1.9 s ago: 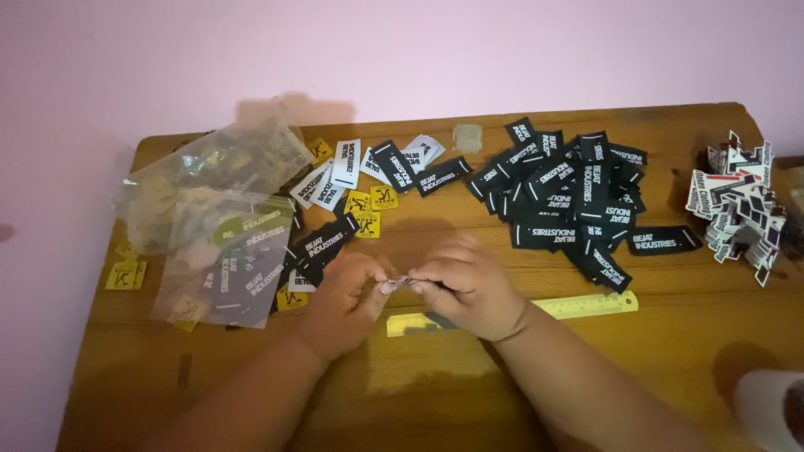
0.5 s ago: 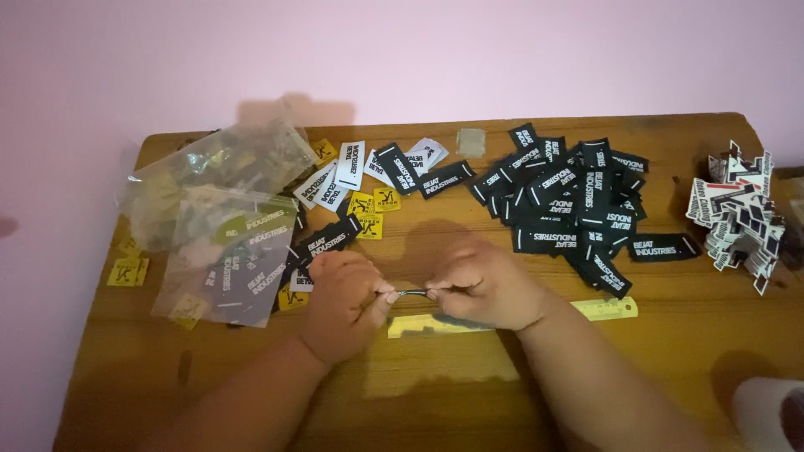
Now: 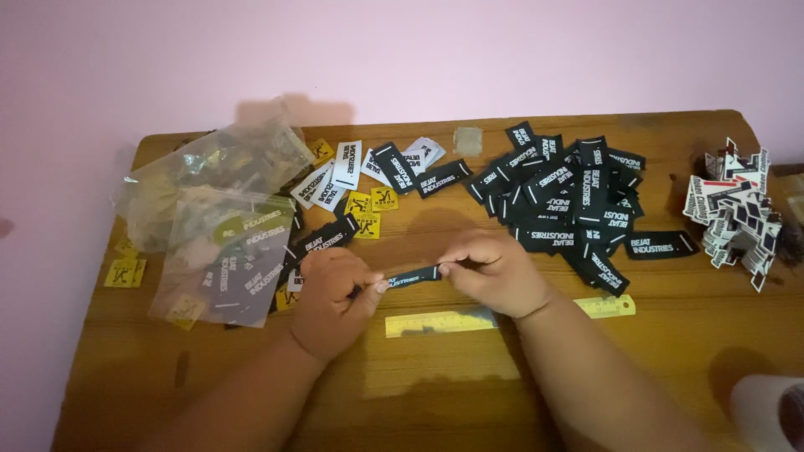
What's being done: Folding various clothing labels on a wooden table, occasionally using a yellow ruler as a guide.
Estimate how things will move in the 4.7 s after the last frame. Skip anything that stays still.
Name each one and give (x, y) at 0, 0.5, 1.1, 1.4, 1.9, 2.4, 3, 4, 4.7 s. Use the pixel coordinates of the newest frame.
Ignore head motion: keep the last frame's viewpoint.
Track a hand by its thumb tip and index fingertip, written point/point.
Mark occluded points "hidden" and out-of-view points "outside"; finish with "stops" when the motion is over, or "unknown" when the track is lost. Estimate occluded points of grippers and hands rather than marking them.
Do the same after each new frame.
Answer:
black Bejat Industries label: (410, 276) (403, 270) (399, 281) (396, 283) (403, 292) (403, 302) (398, 270) (400, 296) (394, 283)
left hand: (383, 288)/(379, 286) (377, 276)/(375, 274) (401, 300)/(395, 296) (392, 297)/(392, 298) (396, 293)/(392, 290) (400, 305)/(396, 306) (375, 271)/(371, 270) (398, 298)/(398, 299) (385, 289)/(383, 292)
right hand: (440, 270)/(439, 267) (437, 267)/(432, 263) (401, 293)/(408, 293) (411, 298)/(422, 293) (416, 287)/(416, 286) (403, 301)/(407, 299) (432, 267)/(431, 268) (401, 299)/(407, 293) (405, 294)/(413, 294)

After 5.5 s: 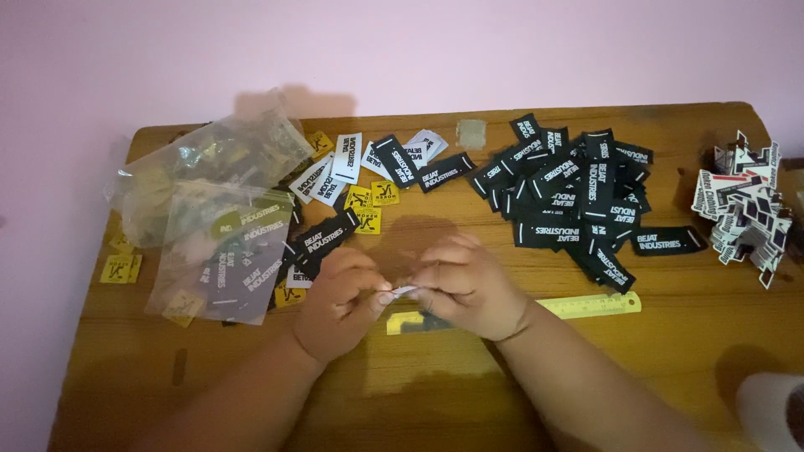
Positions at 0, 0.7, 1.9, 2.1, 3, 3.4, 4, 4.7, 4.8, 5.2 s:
black Bejat Industries label: (403, 291) (400, 296) (404, 269) (407, 273) (414, 293) stops
left hand: (389, 292)/(390, 289) (389, 295)/(388, 294) (374, 272)/(366, 264) (383, 277)/(380, 265) (390, 303)/(389, 295) (391, 300)/(391, 294) (385, 298)/(389, 290) (391, 310)/(384, 296) stops
right hand: (407, 290)/(410, 286) (407, 295)/(415, 298) (434, 262)/(427, 256) (438, 267)/(429, 250) (441, 298)/(433, 285) (447, 296)/(437, 284) (446, 300)/(423, 275) (450, 300)/(431, 281) (449, 302)/(433, 281) (452, 307)/(439, 288)

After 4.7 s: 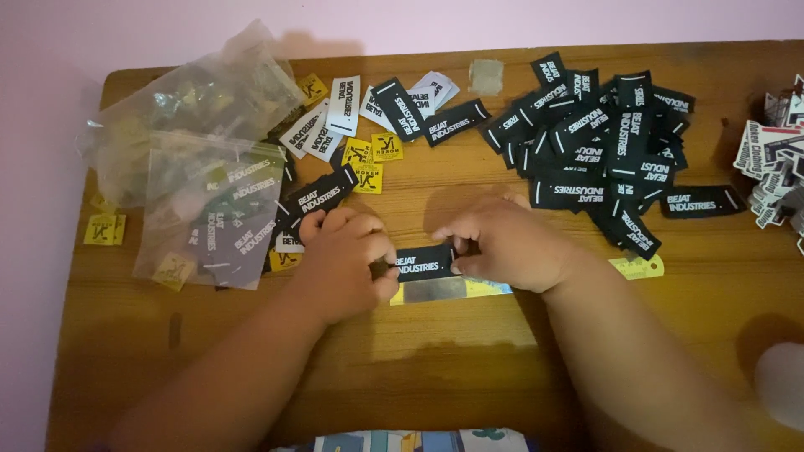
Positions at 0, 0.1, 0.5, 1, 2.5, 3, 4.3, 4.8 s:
black Bejat Industries label: (421, 262) (421, 262) (423, 262) (426, 245) (417, 220) stops
left hand: (395, 275)/(388, 260) (395, 274)/(386, 258) (396, 278)/(386, 262) (389, 266)/(402, 259) (405, 290)/(405, 260) (406, 286)/(398, 247) (408, 282)/(400, 256) (409, 284)/(400, 257)
right hand: (460, 267)/(438, 245) (458, 268)/(441, 245) (462, 274)/(447, 253) (450, 227)/(441, 222) (436, 258)/(430, 248) (427, 258)/(423, 248) (439, 258)/(431, 249) (441, 258)/(433, 251)

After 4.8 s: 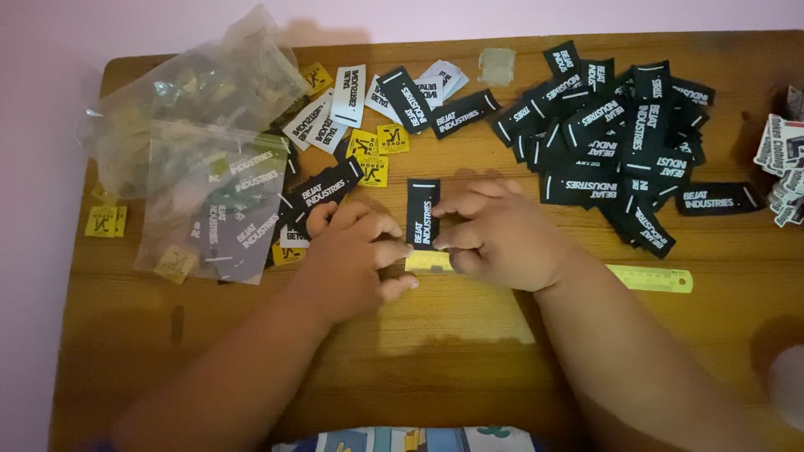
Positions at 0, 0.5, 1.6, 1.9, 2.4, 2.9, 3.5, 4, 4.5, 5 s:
black Bejat Industries label: (423, 215) (425, 214) (424, 216) (438, 204) (411, 247) (409, 250) (415, 253) (417, 258) (419, 234) (410, 229)
left hand: (413, 281)/(405, 253) (412, 283)/(406, 244) (412, 280)/(408, 249) (411, 278)/(409, 249) (414, 268)/(411, 210) (414, 265)/(423, 227) (407, 253)/(406, 252) (406, 254)/(404, 255) (390, 237)/(389, 237) (402, 257)/(400, 221)
right hand: (447, 255)/(438, 247) (446, 254)/(437, 243) (440, 258)/(445, 248) (449, 224)/(464, 186) (431, 248)/(424, 242) (429, 255)/(429, 255) (429, 255)/(436, 256) (422, 257)/(427, 255) (446, 232)/(449, 232) (434, 239)/(442, 239)

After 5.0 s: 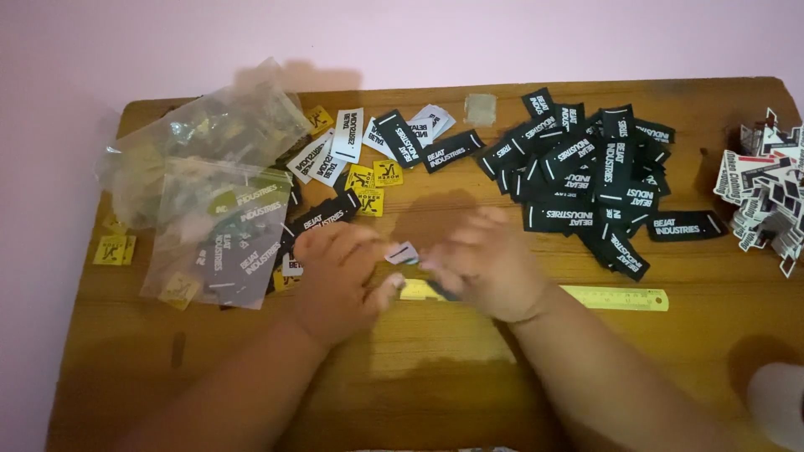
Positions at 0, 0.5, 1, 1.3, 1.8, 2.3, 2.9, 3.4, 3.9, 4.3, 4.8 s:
black Bejat Industries label: (403, 255) (406, 261) (403, 260) (404, 274) (404, 276) (398, 266) (404, 269) (404, 261) (517, 143) (517, 151) (517, 151)
black Bejat Industries label: (325, 213) (325, 213) (325, 213) (325, 213) (325, 213) (325, 213) (325, 213) (325, 213) (333, 209) (326, 209) (341, 255)
left hand: (396, 280)/(394, 248) (409, 294)/(406, 275) (401, 287)/(399, 284) (394, 281)/(389, 279) (394, 282)/(390, 259) (375, 266)/(380, 263) (393, 271)/(390, 268) (383, 262)/(382, 261) (380, 253)/(372, 227) (377, 263)/(347, 218) (369, 250)/(337, 197)
right hand: (425, 263)/(432, 263) (405, 281)/(416, 280) (404, 280)/(414, 278) (419, 276)/(413, 270) (421, 273)/(417, 269) (423, 267)/(419, 266) (422, 267)/(419, 268) (429, 257)/(417, 262) (550, 182)/(559, 167) (397, 297)/(399, 297) (398, 295)/(404, 288)

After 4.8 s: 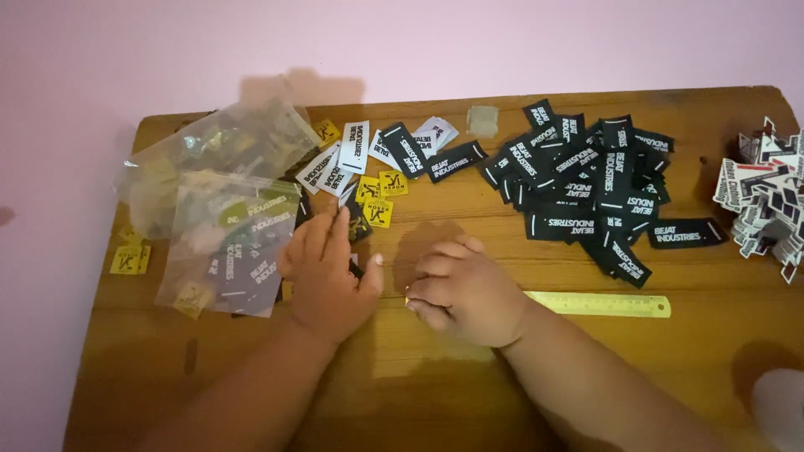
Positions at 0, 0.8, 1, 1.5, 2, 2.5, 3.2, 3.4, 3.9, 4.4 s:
black Bejat Industries label: (349, 264) (396, 271) (410, 267) (399, 275) (417, 273) (429, 272) stops
left hand: (375, 258)/(345, 208) (406, 288)/(397, 268) (399, 286)/(390, 266) (399, 275)/(396, 244) (394, 265)/(396, 240) (398, 290)/(400, 278) (404, 292)/(405, 275) (404, 293)/(404, 275) (403, 293)/(401, 274) (396, 281)/(402, 274)
right hand: (405, 301)/(410, 295) (434, 277)/(426, 264) (447, 270)/(435, 263) (434, 281)/(417, 266) (446, 271)/(440, 254) (456, 270)/(448, 256) (466, 275)/(455, 260) (465, 278)/(457, 263) (471, 282)/(464, 265) (465, 284)/(462, 280)

